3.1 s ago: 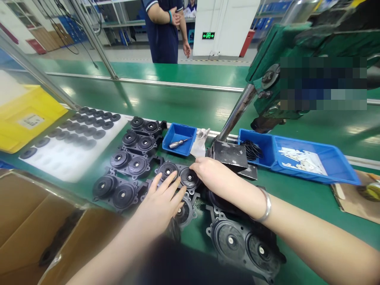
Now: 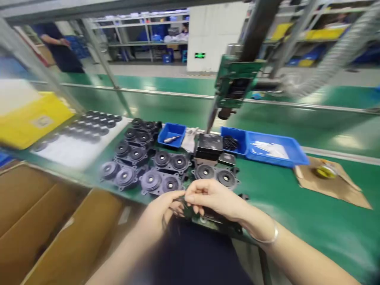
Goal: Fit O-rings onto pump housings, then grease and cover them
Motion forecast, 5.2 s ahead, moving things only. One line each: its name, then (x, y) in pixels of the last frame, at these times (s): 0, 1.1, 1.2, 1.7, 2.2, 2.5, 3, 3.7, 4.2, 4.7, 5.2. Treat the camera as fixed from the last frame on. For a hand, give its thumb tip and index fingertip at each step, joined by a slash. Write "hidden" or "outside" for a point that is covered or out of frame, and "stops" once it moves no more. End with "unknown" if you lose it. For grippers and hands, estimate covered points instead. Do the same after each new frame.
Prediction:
black rubber O-ring: (186, 208) (151, 175) (155, 180) (142, 177) (142, 178) (145, 180) (146, 181) (148, 185) (149, 184) (146, 182) (144, 179)
bunch of black O-rings: hidden (107, 216) (123, 206) (125, 199) (124, 197) (130, 198) (134, 198) (136, 197) (136, 197) (130, 199) hidden
right hand: (184, 197)/(187, 203) (153, 166)/(159, 172) (151, 166)/(157, 172) (148, 173)/(152, 176) (153, 175)/(154, 178) (154, 179)/(154, 181) (156, 181)/(155, 182) (158, 187)/(159, 189) (160, 183)/(160, 187) (156, 181)/(156, 184) (146, 170)/(152, 175)

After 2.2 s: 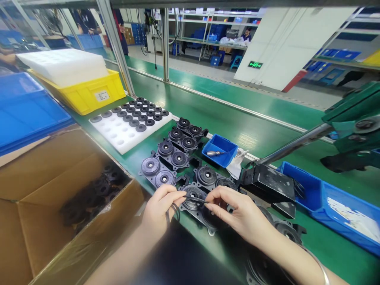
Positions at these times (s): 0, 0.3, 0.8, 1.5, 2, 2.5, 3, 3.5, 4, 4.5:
black rubber O-ring: (195, 200) (197, 203) (198, 205) (198, 210) (199, 210) (196, 205) (190, 197) (190, 195) (190, 196) (199, 208)
bunch of black O-rings: (173, 216) (177, 218) (180, 219) (182, 219) (183, 220) (176, 219) hidden hidden hidden (174, 244)
left hand: (182, 196)/(187, 192) (183, 201)/(189, 194) (183, 204)/(188, 195) (186, 203)/(190, 196) (186, 204)/(191, 197) (183, 203)/(187, 196) (168, 210)/(175, 198) (174, 216)/(184, 205) (167, 207)/(175, 199) (194, 223)/(192, 216)
right hand: (209, 203)/(209, 207) (210, 208)/(208, 210) (211, 212)/(210, 213) (210, 220)/(211, 222) (213, 215)/(212, 220) (209, 210)/(208, 214) (196, 189)/(199, 196) (195, 189)/(199, 196) (197, 189)/(201, 196) (211, 204)/(213, 212)

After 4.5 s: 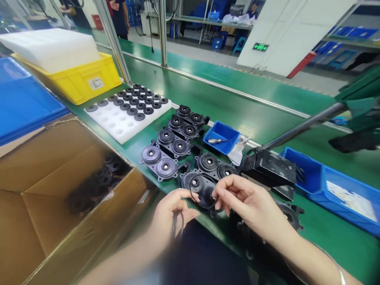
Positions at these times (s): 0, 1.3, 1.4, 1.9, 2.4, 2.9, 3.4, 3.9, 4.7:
black rubber O-ring: (202, 192) (254, 245) (252, 243) (249, 252) (247, 253) (248, 251) (246, 252) (243, 254) (247, 257)
bunch of black O-rings: (178, 226) (221, 260) (217, 258) (212, 254) (220, 255) (223, 258) (219, 256) stops
left hand: (197, 207)/(195, 200) (251, 242)/(245, 258) (250, 241)/(244, 258) (246, 236)/(243, 257) (241, 239)/(241, 240) (240, 238)/(243, 239) (235, 236)/(238, 241) (238, 237)/(235, 245) (246, 239)/(238, 248)
right hand: (215, 188)/(216, 195) (263, 245)/(262, 250) (261, 242)/(260, 249) (259, 242)/(257, 252) (255, 243)/(250, 248) (254, 241)/(251, 252) (254, 247)/(247, 249) (251, 246)/(246, 252) (254, 251)/(251, 258)

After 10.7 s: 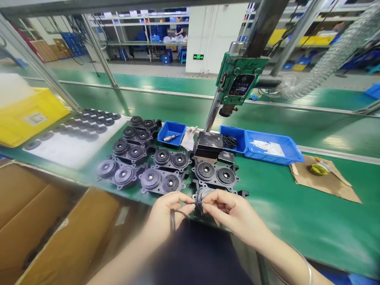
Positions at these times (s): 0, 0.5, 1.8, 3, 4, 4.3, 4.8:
left hand: (195, 204)/(194, 206) (197, 204)/(194, 206) (196, 204)/(193, 210) (195, 207)/(194, 210) (193, 206)/(194, 217) stops
right hand: (204, 204)/(205, 210) (205, 205)/(199, 205) (207, 197)/(204, 201) (201, 200)/(198, 206) (196, 204)/(196, 208) stops

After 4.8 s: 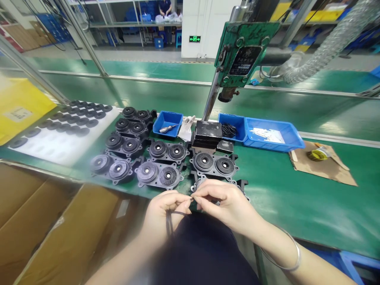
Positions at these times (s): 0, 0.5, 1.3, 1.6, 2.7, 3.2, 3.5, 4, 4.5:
black rubber O-ring: (193, 203) (192, 200) (192, 202) (194, 200) (191, 200) (192, 203) (188, 207) (155, 177) (142, 170)
bunch of black O-rings: (173, 222) (173, 221) (178, 223) (178, 222) (174, 218) (170, 218) (170, 220) (119, 208) (123, 207)
left hand: (190, 202)/(193, 208) (187, 198)/(190, 205) (187, 201)/(192, 205) (189, 201)/(194, 202) (188, 199)/(190, 206) (186, 198)/(186, 209) (184, 200)/(185, 208) (125, 183)/(137, 177) (132, 199)/(135, 180)
right hand: (196, 197)/(195, 204) (206, 200)/(195, 195) (202, 207)/(192, 199) (202, 194)/(196, 193) (196, 200)/(191, 203) (200, 191)/(195, 193) (193, 198)/(187, 196) (159, 172)/(163, 176) (143, 162)/(151, 166)

